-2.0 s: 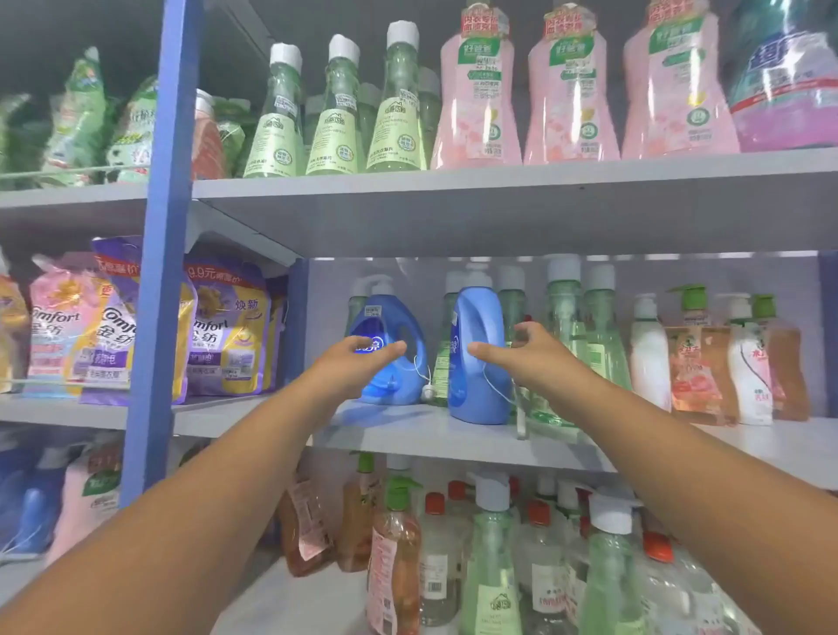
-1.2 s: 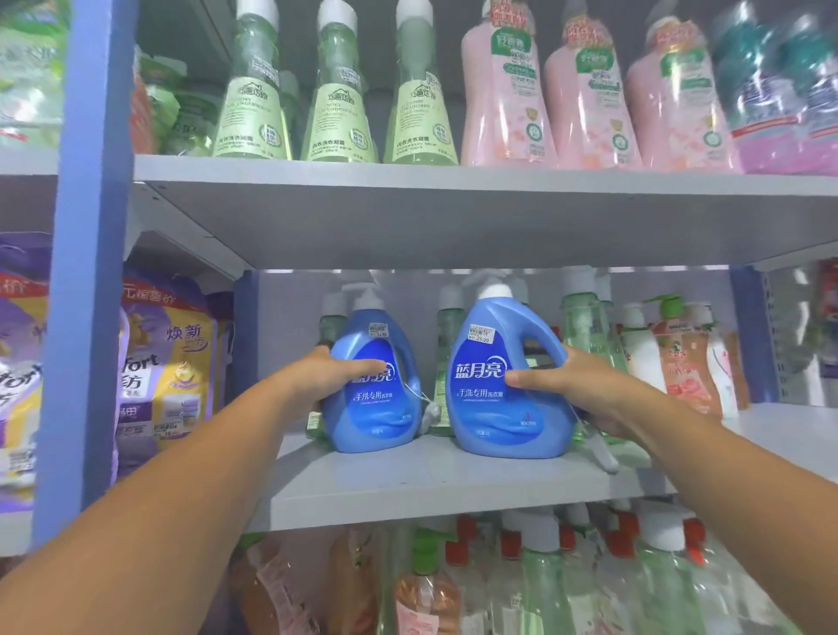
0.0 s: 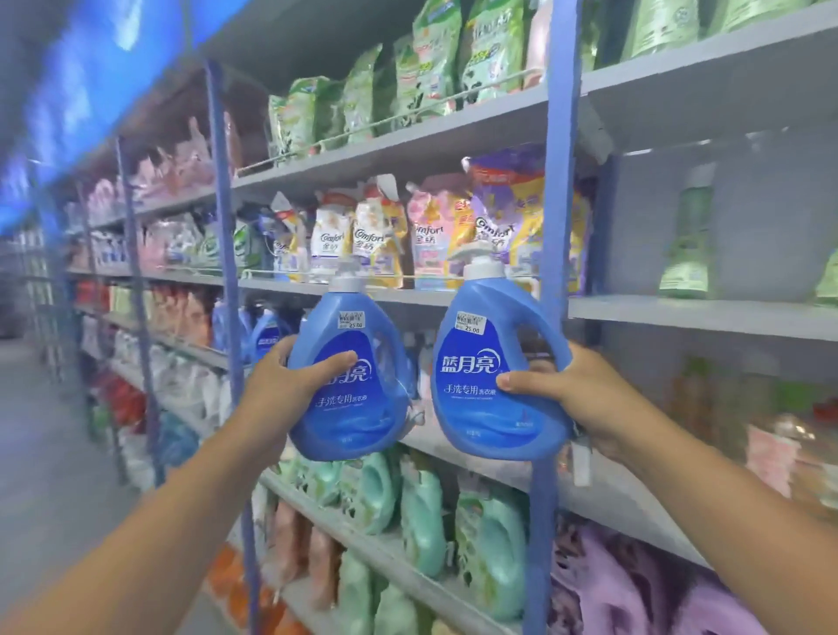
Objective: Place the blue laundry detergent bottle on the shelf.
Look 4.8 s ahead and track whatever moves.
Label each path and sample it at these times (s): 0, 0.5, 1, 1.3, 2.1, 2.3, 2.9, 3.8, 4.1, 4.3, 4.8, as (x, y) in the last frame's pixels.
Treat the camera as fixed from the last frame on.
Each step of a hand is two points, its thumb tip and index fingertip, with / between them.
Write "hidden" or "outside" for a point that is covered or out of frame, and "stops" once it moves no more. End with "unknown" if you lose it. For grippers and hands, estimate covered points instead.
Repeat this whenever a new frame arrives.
blue pump detergent bottle: (348, 373) (210, 375) (280, 365) (303, 356) (308, 354) (320, 358) stops
blue pump detergent bottle: (500, 367) (336, 377) (379, 380) (396, 379) (359, 358) stops
blue pump detergent bottle: hidden hidden (257, 334) (257, 334) (246, 325) (251, 329) (250, 326) (262, 323) (264, 324) (258, 320) (271, 323)
blue pump detergent bottle: hidden hidden hidden hidden (288, 318) (288, 318) (288, 318) (316, 326) (297, 324) (303, 324) (320, 328)
blue pump detergent bottle: hidden hidden (301, 339) (301, 339) (301, 339) (301, 339) (289, 339) (271, 315) stops
left hand: (355, 356)/(335, 341) (217, 364)/(206, 353) (284, 357)/(277, 351) (306, 350)/(300, 343) (266, 332)/(261, 324) (272, 336)/(263, 321) (280, 341)/(280, 322) (310, 335)/(307, 343) (297, 331)/(293, 342) (306, 338)/(308, 337) (308, 329)/(315, 341)
right hand: (499, 388)/(506, 354) (314, 386)/(341, 364) (360, 383)/(379, 369) (378, 383)/(393, 370) (291, 339)/(318, 324) (307, 338)/(327, 328) (298, 325)/(319, 310) (289, 325)/(312, 333) (291, 324)/(318, 330) (291, 323)/(315, 324) (304, 323)/(330, 321)

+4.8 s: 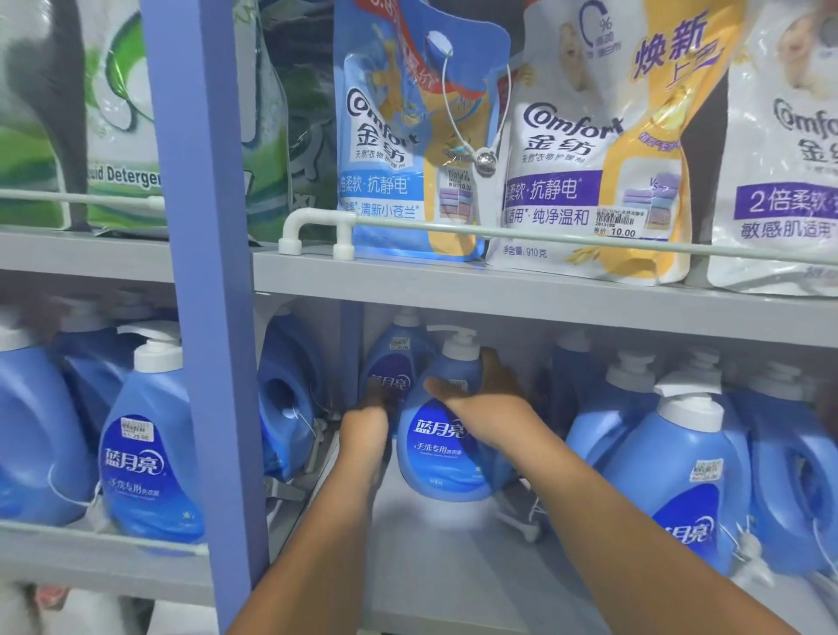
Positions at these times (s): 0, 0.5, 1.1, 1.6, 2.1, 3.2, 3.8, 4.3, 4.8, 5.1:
blue pump detergent bottle: (668, 498) (668, 498) (656, 514) (651, 512) (569, 475) (501, 502) (405, 480) (393, 465) stops
blue pump detergent bottle: (452, 426) (413, 403) (430, 363) stops
blue pump detergent bottle: (395, 367) (385, 350) hidden hidden hidden hidden hidden hidden hidden hidden
blue pump detergent bottle: (608, 419) (608, 419) (608, 419) (542, 485) (452, 461) (398, 410) (423, 392) stops
blue pump detergent bottle: (572, 380) (572, 380) (572, 380) (572, 380) (572, 380) (572, 380) (526, 414) (507, 397) (521, 384) (517, 386)
left hand: (375, 376)/(394, 401) (433, 431)/(368, 384) (494, 429)/(473, 400) (490, 476)/(458, 500) (469, 520)/(452, 482) (449, 469)/(410, 414) (404, 497)/(364, 436) (383, 475)/(344, 432) (384, 468)/(345, 432) (390, 464)/(345, 432)
right hand: (425, 375)/(473, 356) (499, 360)/(517, 338) (657, 486)/(683, 426) (656, 502)/(683, 452) (572, 464)/(591, 432) (523, 472)/(524, 448) (523, 405)/(539, 380) (501, 388)/(509, 359) (458, 398)/(460, 413) (460, 410)/(455, 420)

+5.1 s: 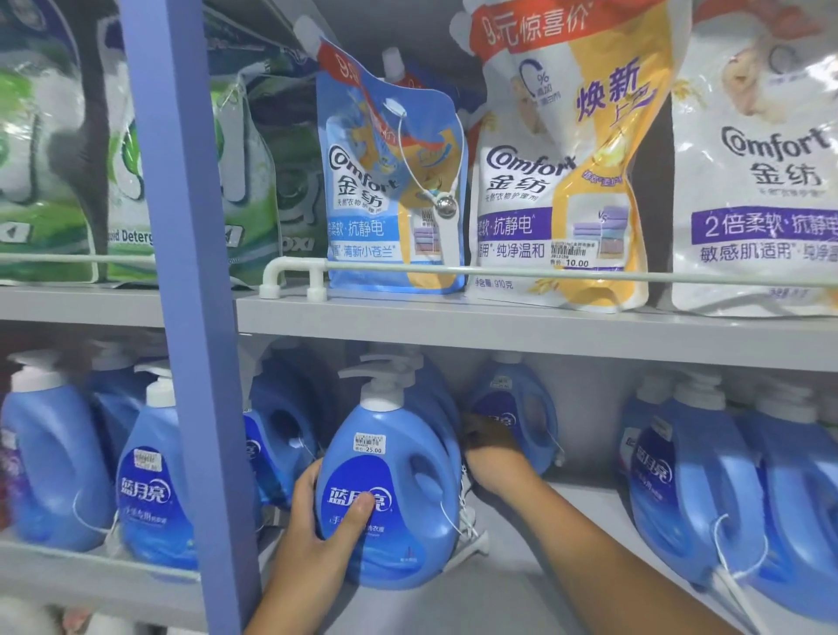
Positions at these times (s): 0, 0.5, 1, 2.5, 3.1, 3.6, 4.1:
blue pump detergent bottle: (388, 491) (388, 491) (395, 491) (400, 489) (396, 489) (406, 494) (398, 493)
blue pump detergent bottle: outside outside outside outside outside (790, 567) (548, 504)
blue pump detergent bottle: (694, 487) (677, 478) (573, 466) (499, 410) stops
blue pump detergent bottle: (792, 504) (792, 504) (792, 504) (608, 510) (514, 456) stops
left hand: (378, 493)/(340, 461) (384, 507)/(329, 449) (487, 531)/(471, 492) (405, 516)/(331, 455) (402, 522)/(332, 454) (403, 523)/(344, 462) (387, 520)/(353, 463)
right hand: (460, 437)/(454, 448) (674, 437)/(697, 444) (553, 451)/(559, 395) (584, 480)/(593, 451) outside (795, 540)/(793, 492) (554, 488)/(569, 442)

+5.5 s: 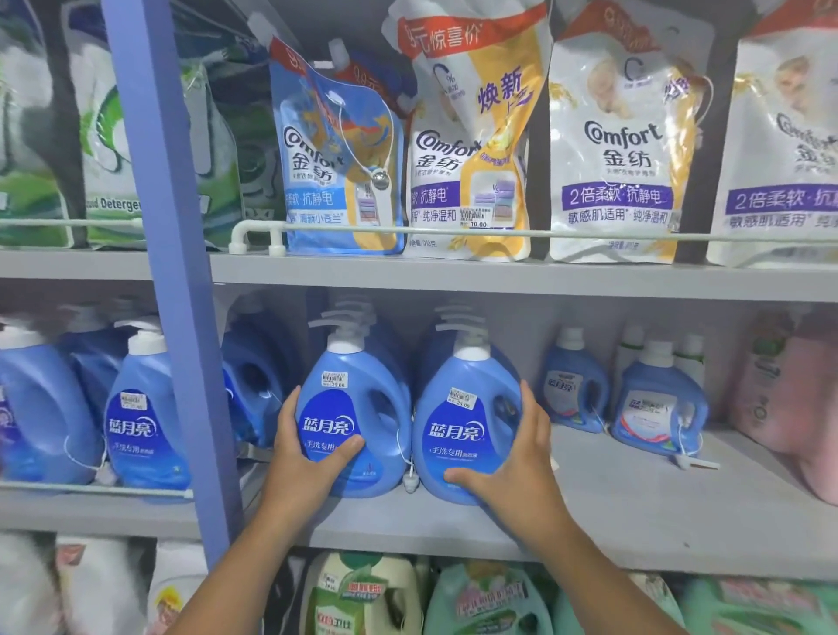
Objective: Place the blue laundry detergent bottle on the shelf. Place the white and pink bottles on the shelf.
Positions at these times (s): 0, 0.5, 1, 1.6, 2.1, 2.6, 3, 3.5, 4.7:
small blue capped detergent bottle: (572, 382) (572, 382) (572, 382) (572, 382) (572, 382) (590, 381) (583, 390) (600, 420) (616, 375)
small blue capped detergent bottle: (659, 403) (659, 403) (659, 403) (659, 403) (659, 403) (666, 401) (727, 424) (687, 444) (620, 437)
white and pink pump bottle: (690, 363) (690, 363) (690, 363) (690, 363) (690, 363) (690, 363) (690, 363) (690, 363) (679, 385)
left hand: (361, 440)/(307, 388) (351, 424)/(319, 394) (350, 422)/(321, 396) (349, 414)/(326, 396) (375, 443)/(326, 407) (598, 369)/(594, 380) (601, 358)/(575, 359) (616, 368)/(597, 367) (728, 463)/(735, 451)
right hand: (447, 480)/(514, 386) (482, 402)/(501, 378) (538, 360)/(519, 370) (503, 338)/(472, 381) (490, 435)/(504, 391) (644, 377)/(656, 375) (706, 418)/(715, 406) (677, 438)/(668, 398) (652, 385)/(675, 371)

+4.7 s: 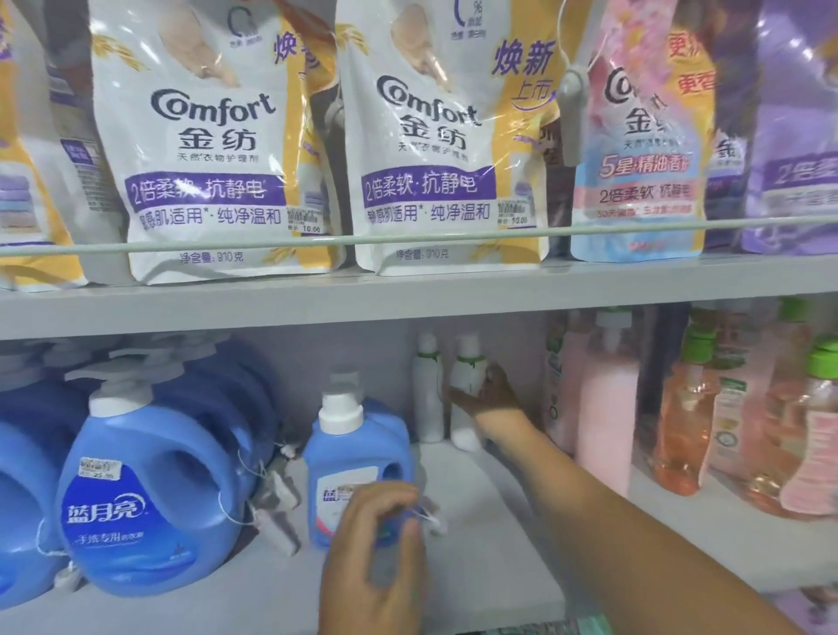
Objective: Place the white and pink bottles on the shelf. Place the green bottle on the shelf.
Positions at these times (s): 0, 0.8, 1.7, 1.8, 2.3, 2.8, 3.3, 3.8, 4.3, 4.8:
white and pink pump bottle: (467, 393) (455, 504) (410, 504) (420, 507) outside outside outside outside outside outside
white and pink pump bottle: (428, 389) (431, 377) (526, 470) (558, 488) outside outside outside outside outside outside
left hand: (407, 513)/(416, 496) (467, 535)/(433, 485) (432, 539)/(409, 498) (446, 544)/(421, 500) outside outside outside outside outside outside
right hand: (443, 396)/(480, 375) (430, 401)/(458, 389) (481, 483)/(516, 455) (515, 502)/(549, 473) outside outside outside outside outside outside

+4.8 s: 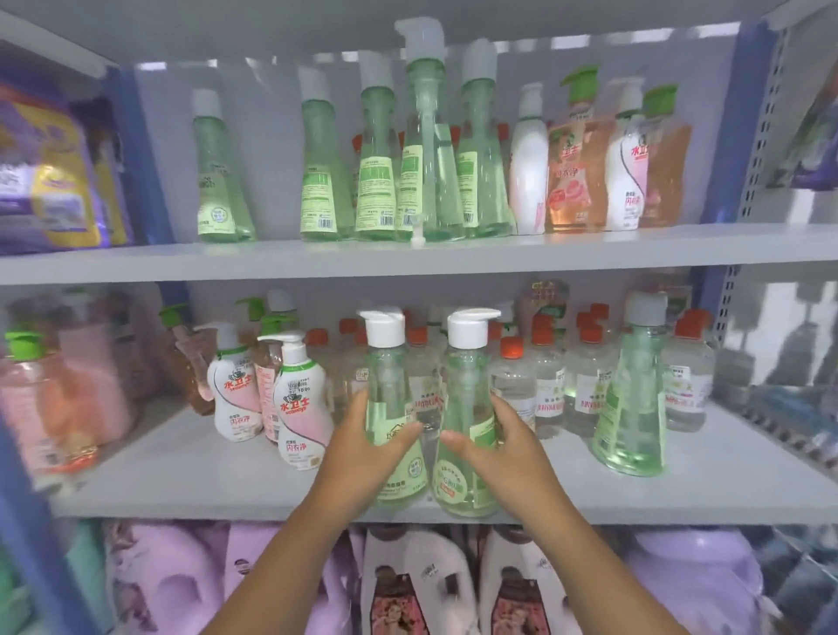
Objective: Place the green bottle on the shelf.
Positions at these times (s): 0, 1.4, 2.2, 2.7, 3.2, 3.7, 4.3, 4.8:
green conical pump bottle: (392, 416) (210, 169) (202, 175) (212, 184) (208, 181) (165, 171) stops
green conical pump bottle: (469, 422) (328, 178) (340, 182) (340, 182) (340, 182) (332, 181) (177, 187) (135, 188)
green conical pump bottle: (219, 174) (219, 174) (170, 189) (174, 189) (166, 186) (113, 148) stops
green conical pump bottle: (323, 164) (323, 164) (323, 164) (323, 164) (323, 164) (324, 170) (324, 178) (278, 185)
left hand: (422, 418)/(383, 381) (216, 128)/(216, 167) (178, 164)/(166, 163) (179, 162)/(173, 161) (176, 165)/(174, 168) (257, 113)/(268, 119) (148, 135)/(144, 128) (122, 133)/(90, 132)
right hand: (446, 429)/(462, 400) (240, 155)/(319, 137) (194, 166)/(218, 166) (199, 167)/(229, 173) (193, 168)/(226, 174) (267, 94)/(316, 120) (285, 137)/(334, 144) (239, 158)/(270, 160)

